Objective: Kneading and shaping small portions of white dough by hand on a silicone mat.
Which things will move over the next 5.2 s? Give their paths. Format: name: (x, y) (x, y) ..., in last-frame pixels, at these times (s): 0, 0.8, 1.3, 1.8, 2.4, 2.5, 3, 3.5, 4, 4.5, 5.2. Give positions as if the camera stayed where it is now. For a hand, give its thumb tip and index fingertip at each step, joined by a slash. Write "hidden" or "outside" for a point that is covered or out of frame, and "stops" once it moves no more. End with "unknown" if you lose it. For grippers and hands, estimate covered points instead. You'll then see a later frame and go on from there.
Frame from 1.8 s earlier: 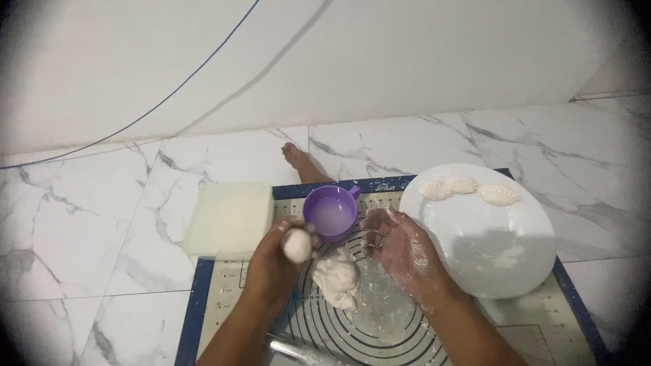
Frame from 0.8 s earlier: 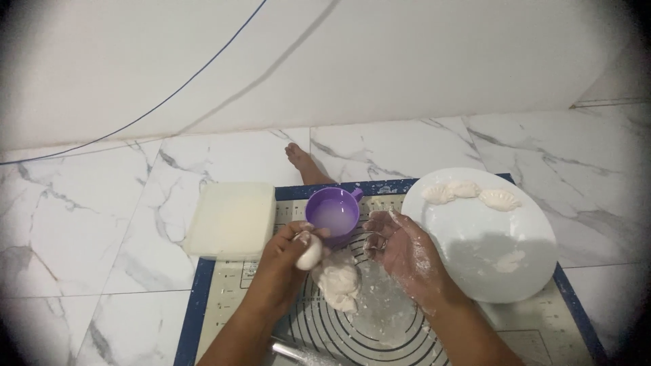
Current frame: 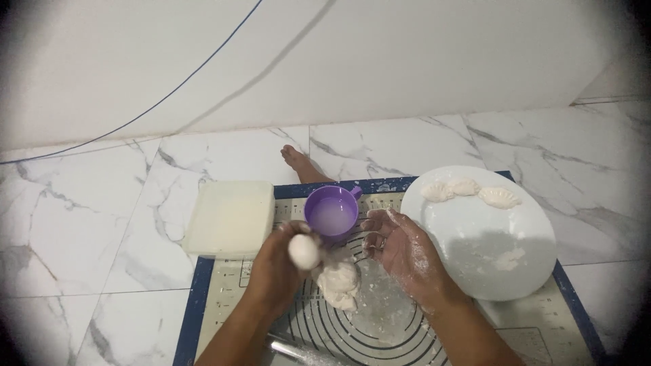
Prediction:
small white dough ball: (303, 251) (334, 262) (337, 264) (340, 249) (340, 250) (341, 250) (339, 249) (342, 249) (341, 251) stops
left hand: (286, 226)/(307, 228) (337, 277)/(334, 238) (341, 274)/(335, 239) (335, 266)/(328, 236) (336, 269)/(332, 243) (338, 269)/(332, 245) (337, 265)/(327, 226) (337, 266)/(330, 245) (337, 266)/(328, 237) (338, 263)/(335, 238) (332, 260)/(335, 237)
right hand: (394, 213)/(373, 213) (333, 290)/(333, 250) (334, 294)/(334, 249) (343, 279)/(341, 227) (350, 256)/(348, 238) (350, 255)/(348, 241) (349, 260)/(342, 242) (351, 253)/(349, 243) (348, 255)/(344, 248) (348, 259)/(345, 239) (347, 256)/(344, 238)

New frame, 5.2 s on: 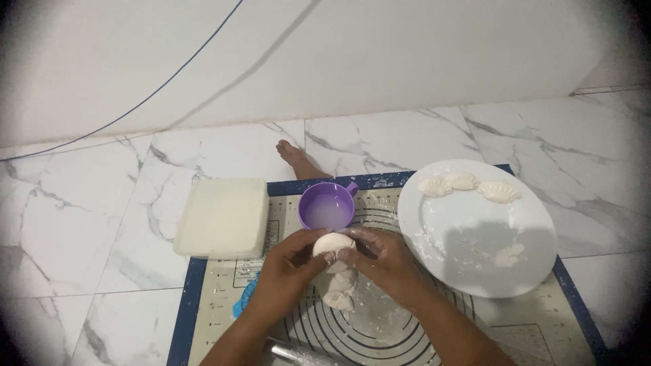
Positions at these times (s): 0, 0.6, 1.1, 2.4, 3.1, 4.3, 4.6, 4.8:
left hand: (329, 261)/(333, 237) (328, 257)/(327, 231) (334, 259)/(338, 241) (332, 262)/(330, 235) (328, 262)/(330, 236) (335, 265)/(330, 234) (334, 265)/(325, 223) (333, 263)/(333, 244)
right hand: (345, 256)/(342, 237) (349, 248)/(345, 229) (346, 254)/(344, 241) (352, 244)/(349, 222) (346, 246)/(337, 241) (352, 245)/(346, 239) (351, 247)/(344, 245) (349, 246)/(339, 239)

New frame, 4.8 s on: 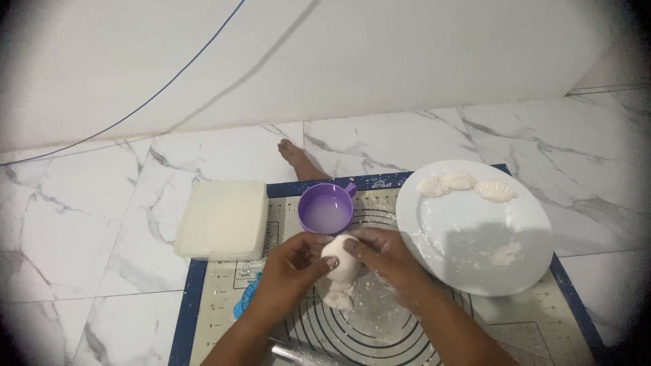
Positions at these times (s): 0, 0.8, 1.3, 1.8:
right hand: (348, 247)/(338, 240) (351, 252)/(351, 223) (347, 255)/(344, 249) (348, 262)/(340, 238)

